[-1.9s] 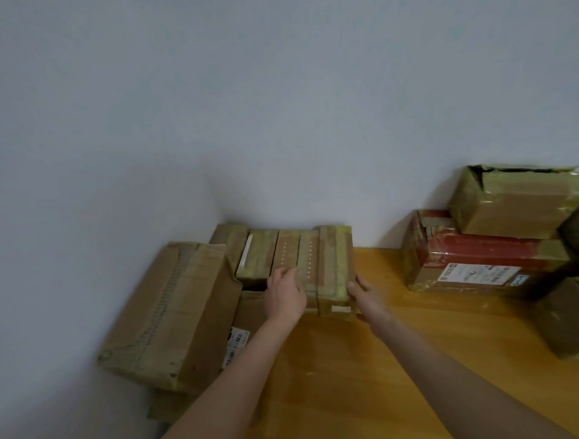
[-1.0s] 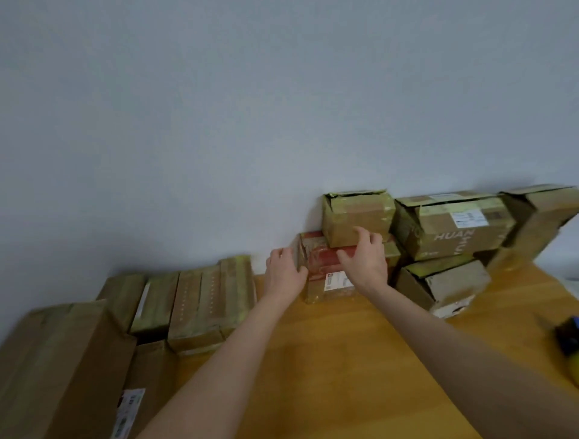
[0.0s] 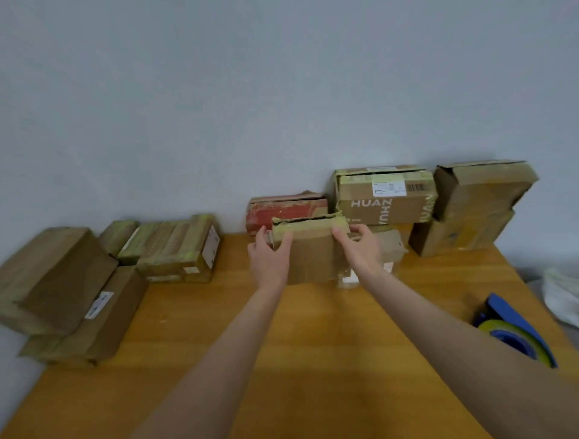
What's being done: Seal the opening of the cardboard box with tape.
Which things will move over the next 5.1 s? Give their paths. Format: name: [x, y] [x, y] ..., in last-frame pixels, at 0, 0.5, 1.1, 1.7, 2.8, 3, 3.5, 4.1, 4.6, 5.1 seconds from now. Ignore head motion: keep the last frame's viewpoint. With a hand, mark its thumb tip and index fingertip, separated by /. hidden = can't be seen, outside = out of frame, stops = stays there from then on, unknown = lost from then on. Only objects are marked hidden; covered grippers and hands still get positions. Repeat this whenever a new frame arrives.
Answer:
small cardboard box with yellowish tape: [311, 248] [400, 322] [411, 324] [418, 330] [425, 331] [424, 332] [428, 341] stops
blue tape dispenser with yellow tape roll: [514, 335] [514, 335] [514, 335] [514, 335] [469, 339] [474, 313] [436, 303] [432, 305] [425, 305] [436, 300]
left hand: [287, 229]/[264, 225] [382, 310]/[357, 284] [398, 331]/[385, 308] [403, 340]/[393, 309] [400, 341]/[390, 308] [400, 341]/[388, 308] [380, 300]/[376, 297] [381, 293]/[393, 299] [375, 298]/[377, 300] [355, 305]/[355, 311]
right hand: [335, 224]/[346, 226] [420, 312]/[434, 284] [429, 328]/[423, 306] [454, 316]/[453, 307] [477, 326]/[479, 335] [482, 312]/[486, 299] [452, 318]/[437, 286] [451, 319]/[433, 285] [453, 322]/[431, 284] [457, 314]/[429, 274]

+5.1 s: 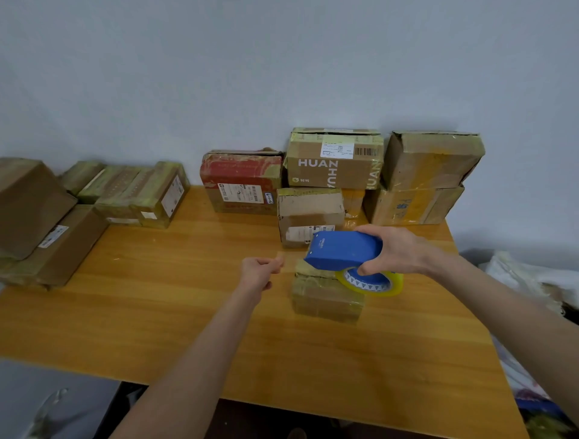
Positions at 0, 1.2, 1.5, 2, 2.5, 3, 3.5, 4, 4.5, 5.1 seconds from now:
small cardboard box with yellowish tape: [328, 292] [332, 291] [333, 288] [316, 288] [317, 287] [318, 285] [309, 283] stops
blue tape dispenser with yellow tape roll: [356, 262] [350, 267] [377, 273] [358, 274] [367, 276] [376, 292] [368, 285] [383, 296] [391, 294] [386, 299]
left hand: [281, 259]/[281, 265] [315, 292]/[312, 264] [316, 291]/[314, 263] [304, 283]/[303, 260] [314, 287]/[309, 261] [326, 295]/[320, 263] [321, 294]/[317, 263] [319, 293]/[324, 268] [329, 285]/[331, 263] [327, 285]/[330, 262]
right hand: [356, 271]/[348, 235] [345, 273]/[342, 240] [375, 281]/[368, 256] [353, 279]/[349, 248] [359, 283]/[354, 252] [373, 307]/[373, 273] [367, 296]/[358, 261] [384, 306]/[374, 275] [388, 306]/[380, 274] [383, 309]/[372, 280]

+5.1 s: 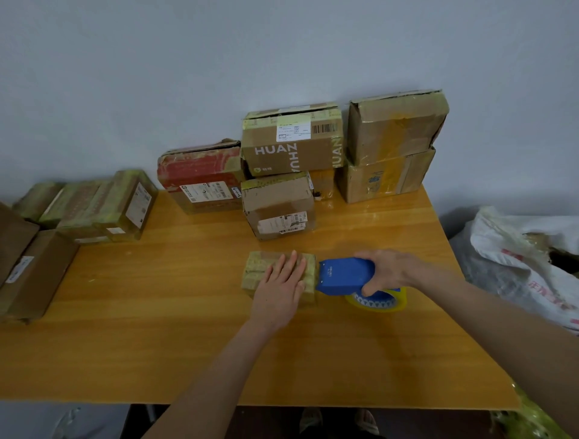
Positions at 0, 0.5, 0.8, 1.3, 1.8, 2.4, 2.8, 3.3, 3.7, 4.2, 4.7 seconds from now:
small cardboard box with yellowish tape: [280, 276] [280, 276] [281, 279] [280, 278] [281, 279] [289, 273] [302, 270] [299, 266] [294, 271] stops
blue tape dispenser with yellow tape roll: [361, 282] [365, 284] [363, 281] [363, 281] [378, 284] [373, 266] [376, 268] [369, 261] [373, 238] [344, 252] [340, 260]
left hand: [301, 277]/[301, 253] [302, 277]/[302, 253] [303, 280]/[303, 255] [302, 280]/[304, 256] [302, 281]/[304, 256] [320, 286]/[300, 250] [306, 304]/[318, 260] [292, 298]/[315, 259] [314, 259]/[307, 228] [302, 229]/[308, 239] [290, 242]/[295, 251]
right hand: [361, 293]/[348, 263] [356, 290]/[354, 272] [363, 294]/[350, 267] [358, 290]/[347, 267] [366, 289]/[361, 268] [373, 252]/[380, 253] [382, 259]/[388, 254] [361, 263]/[368, 254] [384, 260]/[371, 228] [361, 280]/[339, 238] [351, 285]/[334, 244]

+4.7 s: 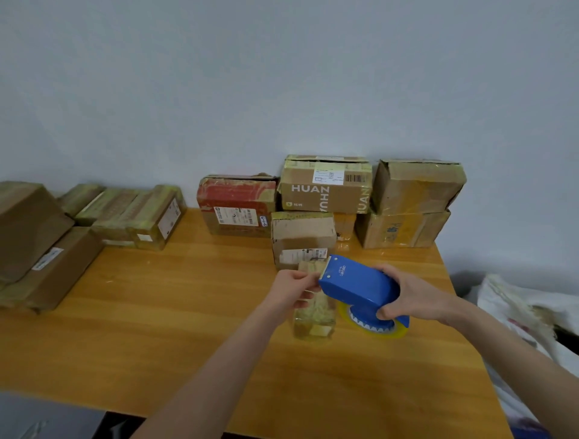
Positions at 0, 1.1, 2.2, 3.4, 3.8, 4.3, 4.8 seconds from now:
small cardboard box with yellowish tape: [315, 300] [315, 300] [311, 293] [312, 291] [314, 290] [330, 291] [327, 288]
blue tape dispenser with yellow tape roll: [365, 295] [390, 323] [367, 327] [375, 334] [389, 314] [396, 318] [403, 316]
left hand: [318, 272]/[322, 281] [279, 309]/[282, 318] [317, 324]/[318, 300] [307, 314]/[316, 294] [304, 299]/[296, 274] [307, 305]/[298, 282] [319, 310]/[304, 290]
right hand: [375, 320]/[360, 280] [397, 342]/[383, 302] [366, 345]/[360, 303] [363, 340]/[356, 317] [387, 298]/[388, 297] [400, 299]/[409, 291] [332, 309]/[350, 286]

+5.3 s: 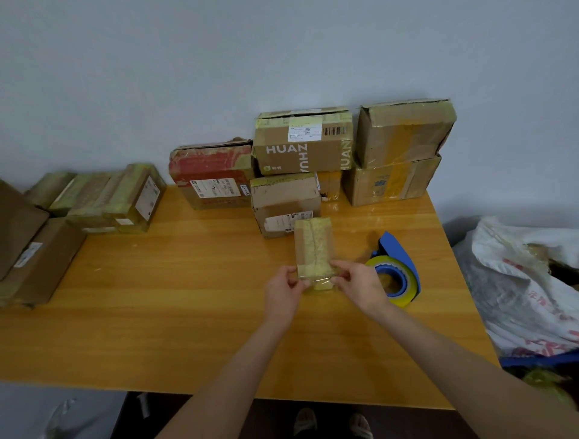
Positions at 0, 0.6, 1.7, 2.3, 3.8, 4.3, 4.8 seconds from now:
blue tape dispenser with yellow tape roll: [393, 272] [393, 272] [393, 272] [381, 272] [359, 263] [382, 273] [384, 277]
left hand: [307, 280]/[298, 269] [312, 278]/[299, 243] [328, 283]/[310, 250] [321, 283]/[322, 253] [309, 254]/[312, 256] [280, 266]/[282, 276] [289, 271]/[290, 286]
right hand: [331, 276]/[331, 255] [322, 275]/[328, 259] [329, 267]/[337, 262] [388, 277]/[402, 275] [374, 284]/[357, 243] [387, 289]/[373, 248] [391, 292]/[380, 258]

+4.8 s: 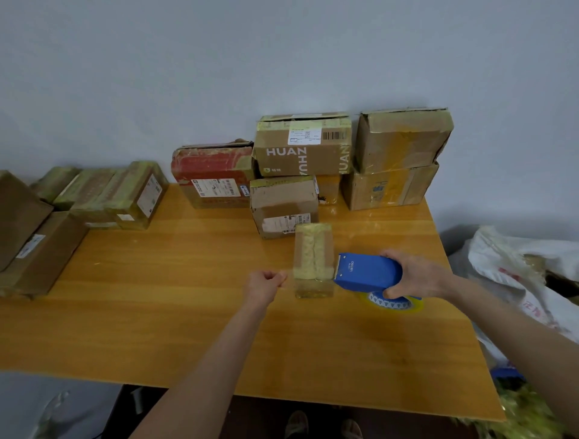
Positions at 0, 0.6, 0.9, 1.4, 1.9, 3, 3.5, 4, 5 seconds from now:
small cardboard box with yellowish tape: [314, 261] [314, 261] [312, 258] [314, 257] [313, 257] [314, 256] [312, 258] [311, 256] [242, 256]
blue tape dispenser with yellow tape roll: [376, 281] [367, 286] [372, 285] [391, 289] [376, 290] [377, 280] stops
left hand: [284, 271]/[284, 285] [277, 264]/[267, 249] [315, 291]/[321, 259] [312, 293]/[322, 260] [314, 292]/[322, 259] [309, 266]/[289, 251] [296, 274]/[289, 265] [307, 280]/[292, 252] [239, 228]/[236, 218]
right hand: [383, 295]/[373, 262] [370, 300]/[361, 272] [367, 298]/[367, 268] [394, 305]/[383, 273] [368, 297]/[367, 279] [315, 267]/[335, 254] [322, 273]/[335, 251] [318, 278]/[328, 252] [234, 268]/[240, 252]

